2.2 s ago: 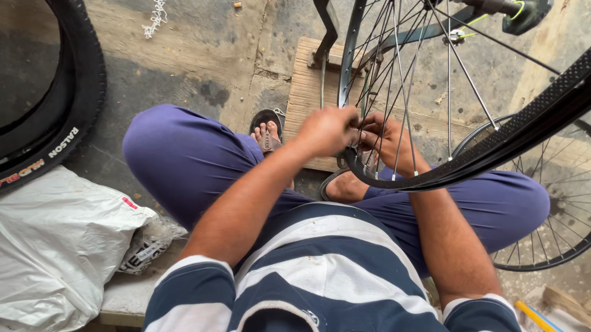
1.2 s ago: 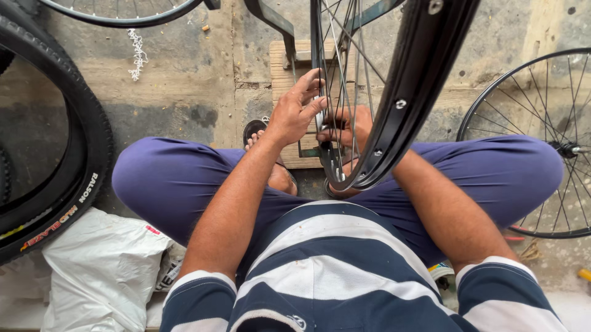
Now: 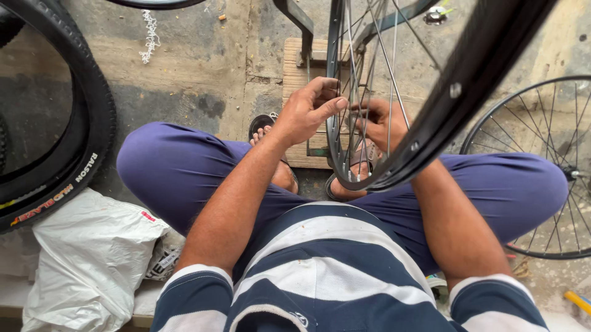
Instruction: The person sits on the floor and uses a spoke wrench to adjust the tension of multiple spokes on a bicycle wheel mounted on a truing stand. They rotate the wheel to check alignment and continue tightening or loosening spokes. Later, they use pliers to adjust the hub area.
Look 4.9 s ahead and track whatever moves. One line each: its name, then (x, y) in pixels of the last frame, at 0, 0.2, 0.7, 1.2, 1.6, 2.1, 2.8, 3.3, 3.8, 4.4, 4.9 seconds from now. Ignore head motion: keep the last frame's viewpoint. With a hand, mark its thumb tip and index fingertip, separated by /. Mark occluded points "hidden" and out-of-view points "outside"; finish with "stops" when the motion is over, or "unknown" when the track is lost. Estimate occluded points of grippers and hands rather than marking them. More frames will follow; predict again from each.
black-rimmed spoked bicycle wheel: (420, 88) (412, 88) outside outside outside (397, 41) (421, 76) (415, 95) (426, 89) (419, 83) (423, 74)
small round metal spoke wrench: (353, 115) (345, 118) hidden hidden hidden hidden (357, 95) (376, 93) (375, 93) (348, 125) (349, 132)
left hand: (346, 99)/(338, 82) (346, 102)/(340, 87) (348, 102)/(343, 94) (347, 98)/(341, 93) (351, 98)/(340, 99) (349, 99)/(339, 86) (400, 187)/(382, 155) (333, 178)/(335, 164) (346, 188)/(342, 174) (325, 107)/(326, 104) (357, 104)/(352, 97)
right hand: (354, 122)/(350, 109) (345, 128)/(340, 121) (344, 145)/(327, 135) (323, 136)/(347, 129) (348, 150)/(327, 136) (325, 148)/(322, 126) (363, 97)/(363, 86) (380, 87)/(381, 79) (382, 92)/(382, 82) (356, 126)/(351, 113) (359, 135)/(350, 122)

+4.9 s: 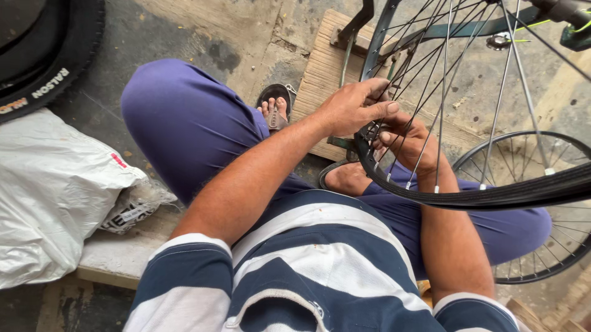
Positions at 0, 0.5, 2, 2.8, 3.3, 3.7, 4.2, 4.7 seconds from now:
black-rimmed spoked bicycle wheel: (471, 97) (475, 94) (482, 94) (477, 101) (504, 113) (475, 115) (475, 116) (486, 116)
small round metal spoke wrench: (372, 131) (374, 126) (372, 128) (365, 123) (395, 114) stops
left hand: (399, 107)/(390, 97) (398, 109)/(389, 96) (385, 115)/(390, 106) (370, 129)/(370, 106) (411, 201)/(411, 183) (355, 176)/(363, 158) (356, 175)/(365, 158) (368, 184)/(374, 169)
right hand: (383, 137)/(375, 121) (359, 131)/(372, 120) (368, 135)/(375, 123) (370, 122)/(366, 114) (397, 112)/(401, 100) stops

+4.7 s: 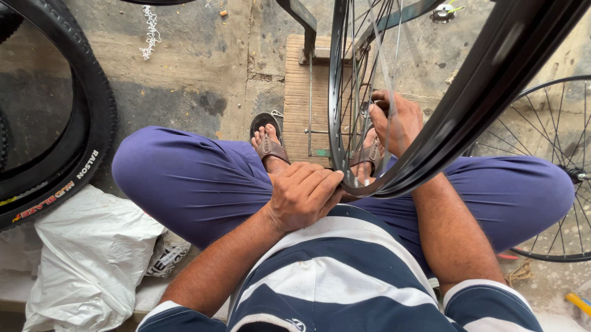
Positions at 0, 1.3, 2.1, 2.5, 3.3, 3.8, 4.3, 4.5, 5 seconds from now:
black-rimmed spoked bicycle wheel: (434, 92) (419, 92) (448, 62) (439, 71) (408, 98) (412, 96) (414, 92) (422, 93) (429, 97)
small round metal spoke wrench: (368, 108) (343, 129) (346, 132) (362, 129) (339, 127) (346, 124) stops
left hand: (343, 187)/(341, 172) (343, 123)/(350, 109) (351, 108)/(347, 93) (361, 111)/(352, 75) (349, 114)/(344, 79) stops
right hand: (373, 106)/(375, 95) (342, 139)/(339, 130) (352, 130)/(351, 119) (360, 125)/(355, 115) (333, 138)/(333, 126) (347, 127)/(343, 117) (343, 128)/(338, 126) (338, 132)/(333, 122) (329, 131)/(333, 120)

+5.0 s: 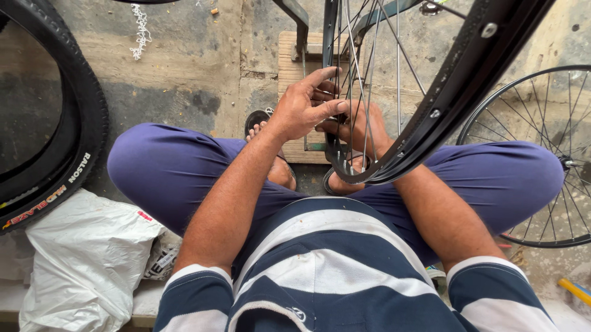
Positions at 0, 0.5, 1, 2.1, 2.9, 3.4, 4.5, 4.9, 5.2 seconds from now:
black-rimmed spoked bicycle wheel: (420, 88) (419, 87) (413, 82) (426, 79) (420, 85) (418, 86) (421, 83) (421, 73) (432, 80)
small round metal spoke wrench: (340, 118) (358, 93) (376, 79) (373, 76) (374, 77) (372, 77) (369, 88) (338, 117) (339, 118)
left hand: (346, 106)/(336, 70) (349, 129)/(352, 109) (333, 173)/(331, 155) (360, 145)/(366, 93) (317, 125)/(317, 124) (314, 120)/(316, 120) (336, 175)/(333, 161) (331, 95)/(329, 85) (341, 101)/(346, 85)
right hand: (324, 126)/(327, 114) (360, 100)/(358, 91) (377, 84)/(382, 73) (374, 81)/(377, 72) (372, 82)/(378, 73) (371, 80)/(377, 71) (373, 87)/(369, 71) (342, 122)/(342, 104) (334, 127)/(339, 114)

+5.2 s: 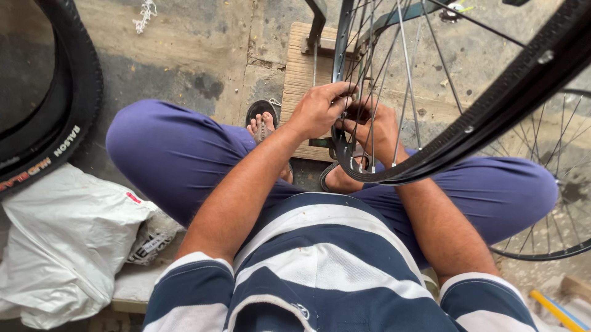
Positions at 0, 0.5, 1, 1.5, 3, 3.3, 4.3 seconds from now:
black-rimmed spoked bicycle wheel: (443, 88) (432, 96) (437, 91) (449, 88) (443, 91) (430, 94) (432, 93)
small round metal spoke wrench: (345, 116) (350, 113) (345, 111) (358, 94) (363, 95) stops
left hand: (351, 99)/(357, 84) (349, 126)/(349, 107) (351, 117)/(343, 92) (401, 185)/(387, 164) (373, 191)/(367, 171) (335, 164)/(337, 146) (341, 172)/(341, 154)
right hand: (340, 125)/(346, 112) (360, 114)/(360, 104) (350, 117)/(344, 106) (365, 97)/(365, 84) (369, 97)/(369, 85) stops

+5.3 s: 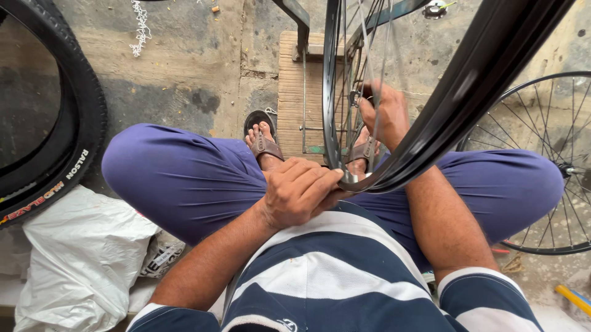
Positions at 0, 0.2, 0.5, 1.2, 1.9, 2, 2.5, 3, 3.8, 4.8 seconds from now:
small round metal spoke wrench: (356, 98) (353, 102) (342, 116) (333, 114) (336, 115) (333, 118) (343, 114) (339, 119) (360, 89) (365, 99)
left hand: (342, 189)/(335, 172) (339, 184)/(336, 168) (338, 183)/(335, 167) (335, 121)/(337, 98) (338, 109)/(328, 102) (335, 86)/(329, 75) (346, 107)/(328, 60) (347, 110)/(332, 67) (337, 174)/(335, 155) (336, 186)/(335, 166)
right hand: (361, 99)/(364, 88) (354, 105)/(355, 92) (346, 119)/(342, 106) (336, 127)/(337, 109) (342, 126)/(337, 110) (339, 121)/(334, 110) (337, 112)/(336, 107) (328, 126)/(329, 121) (362, 95)/(364, 83) (366, 99)/(361, 83)

